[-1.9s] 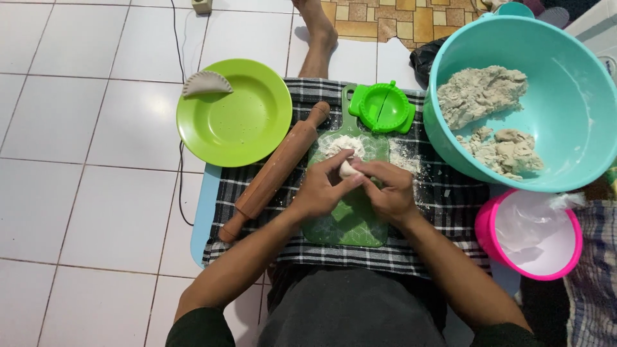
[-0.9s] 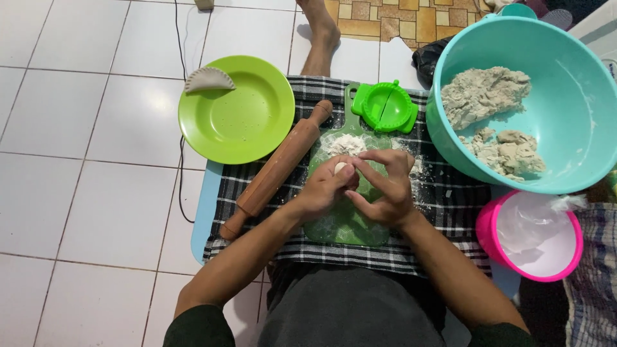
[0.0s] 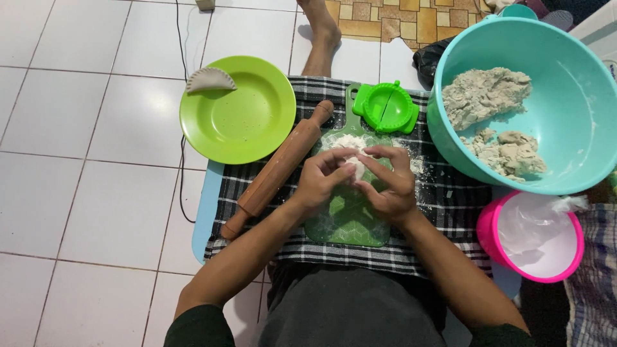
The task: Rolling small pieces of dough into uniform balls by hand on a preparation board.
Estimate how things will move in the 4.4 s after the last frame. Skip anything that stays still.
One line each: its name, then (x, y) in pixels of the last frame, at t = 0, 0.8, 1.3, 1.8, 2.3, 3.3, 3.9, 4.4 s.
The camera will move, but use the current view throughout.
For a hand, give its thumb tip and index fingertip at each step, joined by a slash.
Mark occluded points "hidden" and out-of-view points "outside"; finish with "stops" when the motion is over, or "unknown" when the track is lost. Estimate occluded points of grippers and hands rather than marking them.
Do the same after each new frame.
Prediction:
left hand: (357, 166)/(357, 153) (363, 171)/(365, 163) (357, 166)/(348, 148) (365, 181)/(367, 154) (364, 176)/(364, 161) (357, 167)/(357, 166) (360, 171)/(363, 154) (353, 161)/(356, 162)
right hand: (351, 179)/(358, 158) (350, 175)/(358, 157) (356, 176)/(362, 158) (361, 170)/(362, 158) (365, 168)/(365, 163) (357, 177)/(357, 175) (363, 168)/(359, 165) (361, 173)/(361, 163)

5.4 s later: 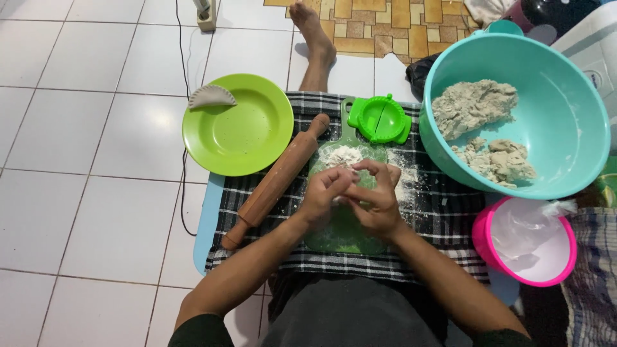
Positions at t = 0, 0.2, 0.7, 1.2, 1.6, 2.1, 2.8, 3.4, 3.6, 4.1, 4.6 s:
small white dough ball: (351, 174) hidden hidden hidden hidden (330, 170) (330, 163) (359, 164) (356, 167) (360, 168) (358, 173)
left hand: (347, 171)/(354, 178) (359, 183)/(354, 182) (332, 157)/(331, 190) (323, 155)/(329, 197) (330, 157)/(328, 156) (347, 169)/(343, 161) (346, 154)/(350, 172) (366, 160)/(373, 153) (366, 171)/(367, 154) (357, 161)/(361, 157) (356, 162)/(360, 159)
right hand: (336, 195)/(337, 190) (335, 197)/(335, 195) (361, 179)/(359, 173) (365, 176)/(362, 171) (365, 175)/(363, 171) (363, 177)/(362, 174) (357, 176)/(357, 170) (356, 172)/(366, 159) (359, 171)/(364, 162) (358, 177)/(366, 162) (348, 181)/(362, 161)

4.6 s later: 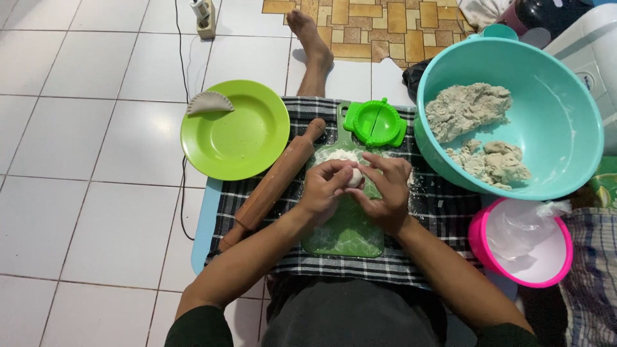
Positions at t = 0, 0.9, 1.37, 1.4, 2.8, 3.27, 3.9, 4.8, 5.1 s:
small white dough ball: (354, 177) (353, 174) (358, 171) (359, 169) (355, 170) (358, 172) (361, 172) (347, 188) hidden
left hand: (352, 167)/(356, 163) (361, 175)/(365, 166) (362, 171)/(363, 161) (362, 169)/(363, 159) (356, 170)/(354, 162) (359, 175)/(358, 163) (358, 175)/(358, 160) (352, 166)/(359, 173) (346, 158)/(349, 176)
right hand: (344, 185)/(357, 165) (348, 176)/(359, 168) (354, 179)/(358, 162) (356, 178)/(358, 161) (359, 177)/(361, 167) (363, 177)/(363, 164) (363, 169)/(358, 165) (342, 191)/(339, 180) (335, 193)/(335, 180)

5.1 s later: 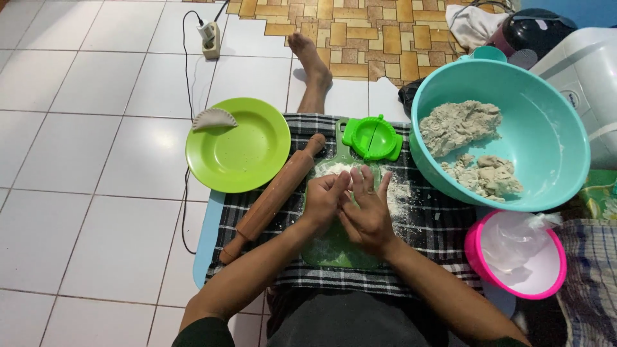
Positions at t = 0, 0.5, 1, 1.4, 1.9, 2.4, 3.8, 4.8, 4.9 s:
small white dough ball: hidden hidden hidden (350, 191) (354, 185) (356, 183) (363, 192) (357, 185) (356, 188)
left hand: (345, 172)/(348, 190) (358, 186)/(352, 188) (346, 182)/(352, 174) (362, 197)/(361, 170) (360, 187)/(361, 177) (352, 178)/(353, 176) (369, 198)/(367, 184) (355, 176)/(354, 178) (352, 175)/(351, 180)
right hand: (335, 206)/(334, 194) (357, 194)/(359, 181) (364, 191)/(363, 181) (345, 202)/(356, 179) (356, 192)/(361, 180) (355, 192)/(360, 175) (355, 197)/(363, 161) (353, 190)/(359, 177) (355, 194)/(359, 180)

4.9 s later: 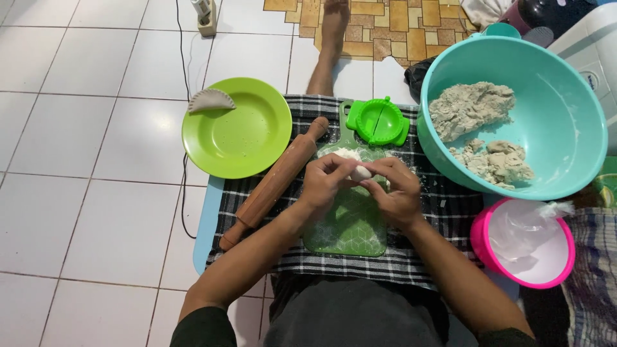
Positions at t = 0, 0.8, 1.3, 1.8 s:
small white dough ball: (361, 173) hidden hidden (335, 164)
left hand: (356, 160)/(355, 164) (348, 156)/(337, 168) (333, 146)/(343, 170) (336, 150)/(348, 159)
right hand: (359, 179)/(364, 164) (367, 167)/(371, 159) (362, 174)/(364, 167) (378, 161)/(378, 165)

